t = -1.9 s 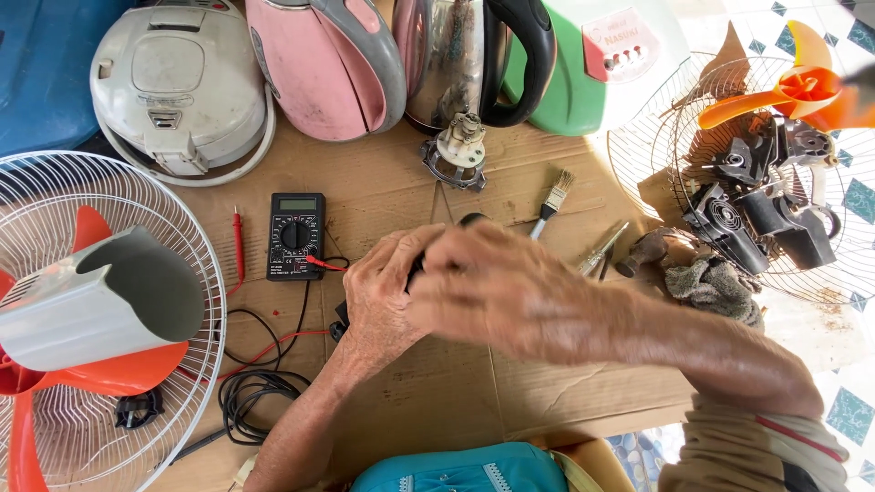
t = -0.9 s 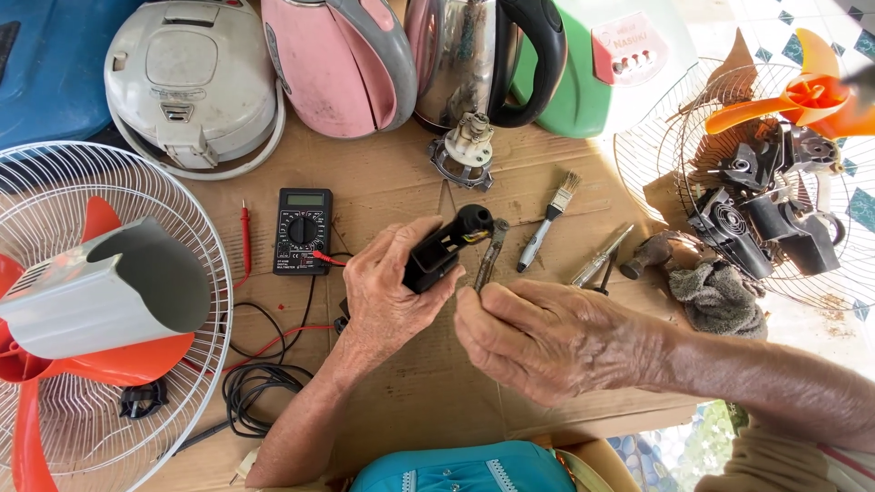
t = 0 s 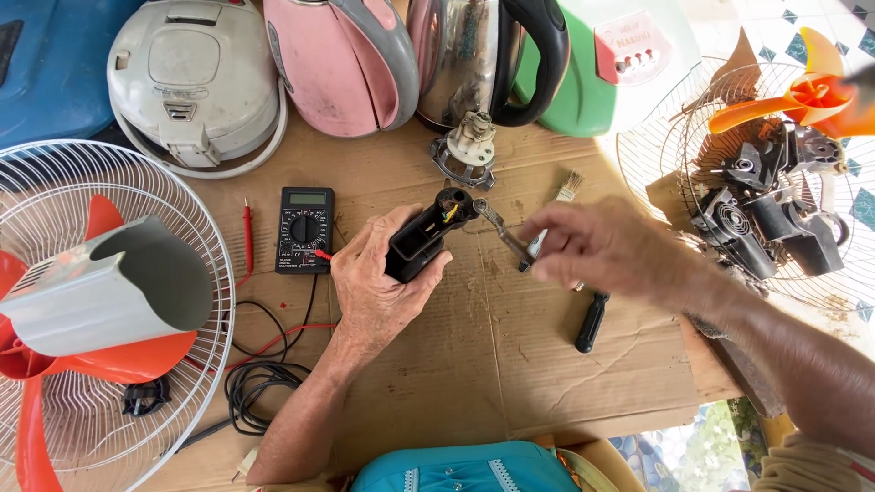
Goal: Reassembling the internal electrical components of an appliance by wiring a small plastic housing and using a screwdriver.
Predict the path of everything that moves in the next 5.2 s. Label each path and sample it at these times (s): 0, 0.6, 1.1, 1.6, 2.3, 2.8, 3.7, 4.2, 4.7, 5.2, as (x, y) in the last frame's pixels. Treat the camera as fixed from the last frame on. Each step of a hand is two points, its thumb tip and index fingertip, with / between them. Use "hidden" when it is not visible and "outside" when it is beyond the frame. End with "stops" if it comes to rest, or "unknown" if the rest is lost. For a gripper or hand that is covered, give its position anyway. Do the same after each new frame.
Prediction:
black plastic housing: (428, 235) (444, 240) (425, 235) (448, 250) (437, 243) (449, 259) (431, 272) (430, 239) (448, 269) (438, 251)
flat metal wrench-like arm: (506, 235) (481, 235) (505, 236) (502, 193) (515, 200) (463, 224) (501, 216) (516, 212) (460, 247) (473, 213)
left hand: (447, 247)/(417, 211) (440, 254)/(436, 225) (445, 248)/(412, 214) (464, 263)/(440, 229) (454, 259)/(433, 221) (466, 267)/(452, 233) (460, 256)/(459, 233) (450, 258)/(425, 214) (474, 267)/(448, 235) (432, 257)/(443, 224)
right hand: (536, 269)/(521, 252) (435, 280)/(433, 282) (553, 276)/(539, 279) (484, 131)/(479, 127) (543, 251)/(530, 219) (458, 264)/(429, 187) (469, 242)/(440, 253) (557, 237)/(527, 227) (450, 219)/(434, 248) (446, 285)/(454, 288)

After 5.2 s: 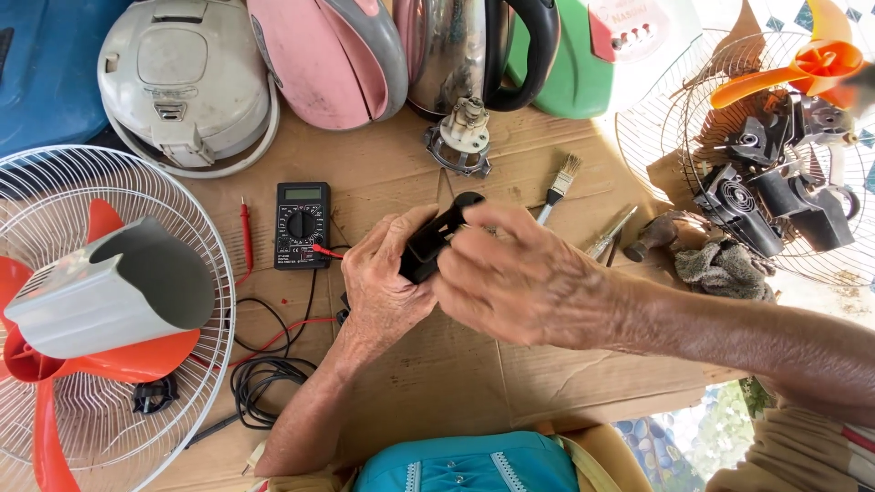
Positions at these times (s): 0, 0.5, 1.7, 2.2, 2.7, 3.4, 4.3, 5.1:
black plastic housing: (433, 241) (430, 231) (456, 245) (459, 252) (461, 251) (457, 263) (454, 274) (470, 257)
flat metal wrench-like arm: (468, 201) (480, 167) (502, 269) (474, 244) (532, 218) (450, 244) (468, 283) (503, 237)
left hand: (428, 247)/(437, 213) (450, 248)/(423, 208) (467, 254)/(447, 222) (471, 261)/(455, 226) (468, 262)/(455, 228) (474, 261)/(461, 227) (487, 300)/(477, 251) (480, 280)/(473, 234)
right hand: (442, 274)/(450, 277) (563, 204)/(529, 194) (561, 309)/(592, 291) (563, 236)/(521, 155) (579, 221)/(550, 189) (562, 302)/(451, 245) (454, 254)/(462, 242) (496, 233)/(496, 226)

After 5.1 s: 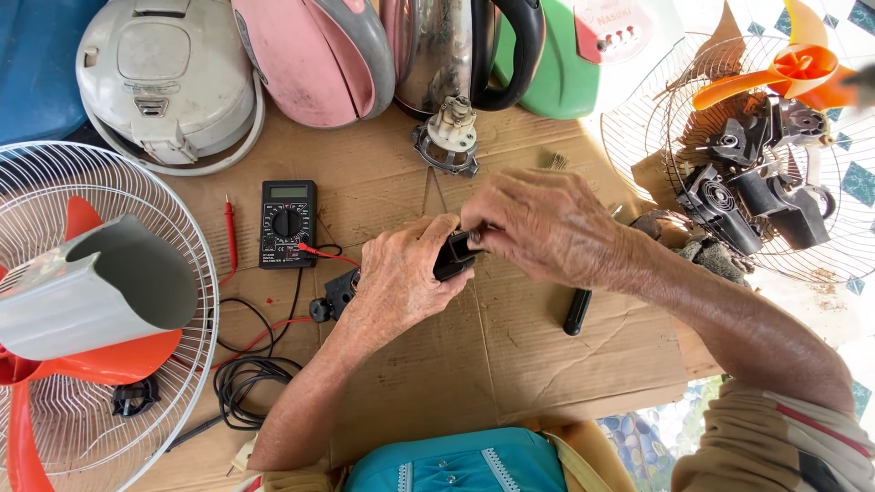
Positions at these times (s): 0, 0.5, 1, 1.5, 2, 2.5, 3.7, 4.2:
black plastic housing: (454, 254) (427, 242) (412, 244) (446, 271) (413, 244) (405, 233) (405, 249) (408, 250)
flat metal wrench-like arm: (486, 234) (503, 212) (502, 233) (500, 214) (430, 185) (421, 170) (424, 183) (426, 182)
clear-handled tester screwdriver: (575, 252) (575, 252) (575, 252) (575, 252) (575, 252) (591, 235) (534, 220) (540, 217)
left hand: (464, 278)/(456, 231) (429, 264)/(408, 224) (419, 256)/(392, 222) (442, 287)/(430, 244) (422, 264)/(398, 218) (415, 259)/(389, 207) (418, 269)/(389, 229) (419, 267)/(392, 229)
right hand: (479, 230)/(479, 223) (513, 194)/(513, 202) (525, 261)/(529, 205) (496, 197)/(492, 144) (554, 205)/(543, 186) (572, 266)/(564, 256) (576, 226)/(605, 198) (577, 227)/(611, 204)

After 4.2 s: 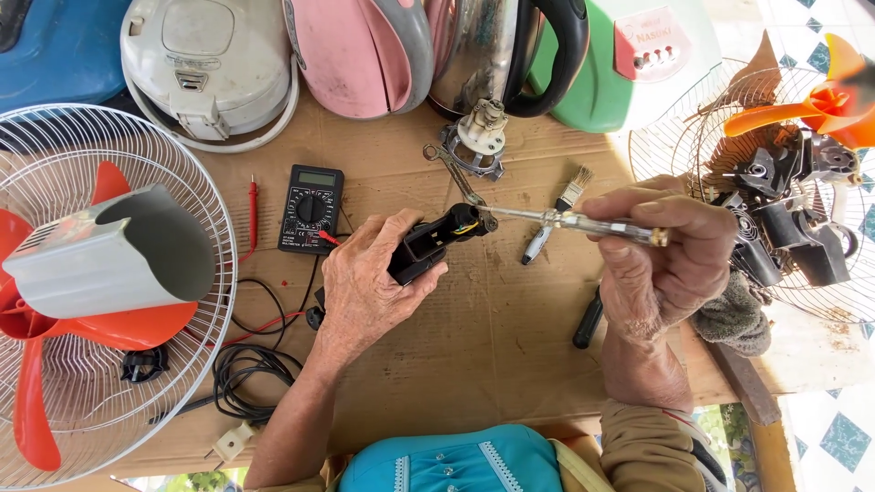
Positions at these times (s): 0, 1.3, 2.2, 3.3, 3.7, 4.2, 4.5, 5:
black plastic housing: (432, 243) (438, 240) (433, 244) (427, 241) (432, 241) (442, 225) stops
flat metal wrench-like arm: (457, 178) (464, 181) (463, 181) (454, 178) (459, 177) (475, 169) stops
clear-handled tester screwdriver: (577, 221) (555, 180) (556, 195) (530, 184) (537, 183) (575, 178) (566, 182) (559, 190)
left hand: (440, 262)/(419, 221) (442, 264)/(427, 216) (442, 266)/(427, 217) (438, 261)/(420, 216) (440, 265)/(423, 219) (448, 252)/(407, 165) (449, 252)/(426, 208) (451, 255)/(429, 212)
right hand: (614, 235)/(651, 216) (612, 165)/(619, 147) (596, 168)/(603, 153) (573, 157)/(574, 145) (583, 156)/(586, 145) (628, 152)/(636, 139) (616, 154)/(625, 144) (611, 160)/(615, 149)

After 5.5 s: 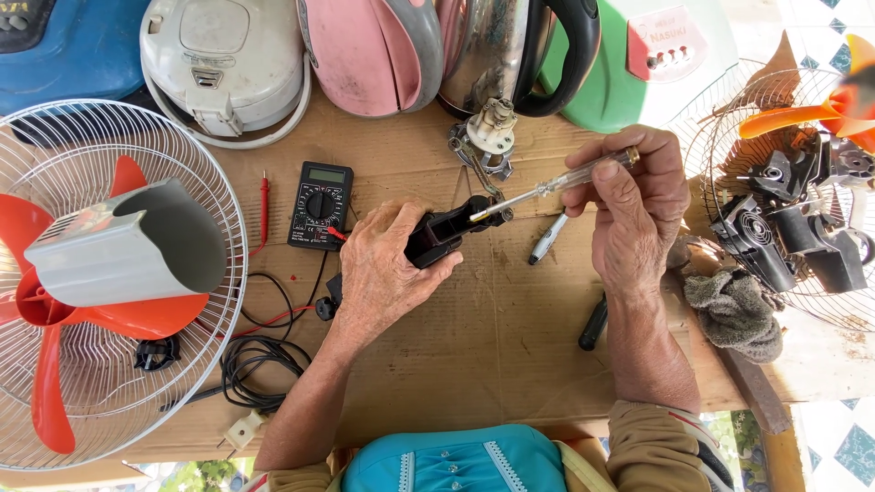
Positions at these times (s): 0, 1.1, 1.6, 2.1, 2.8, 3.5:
clear-handled tester screwdriver: (558, 183) (567, 194) (583, 196) (579, 211) (565, 195) (581, 197)
right hand: (605, 157)/(613, 147) (604, 185)/(622, 163) (638, 193)/(659, 179) (612, 213)/(637, 192) (608, 189)/(620, 169) (634, 188)/(649, 169)

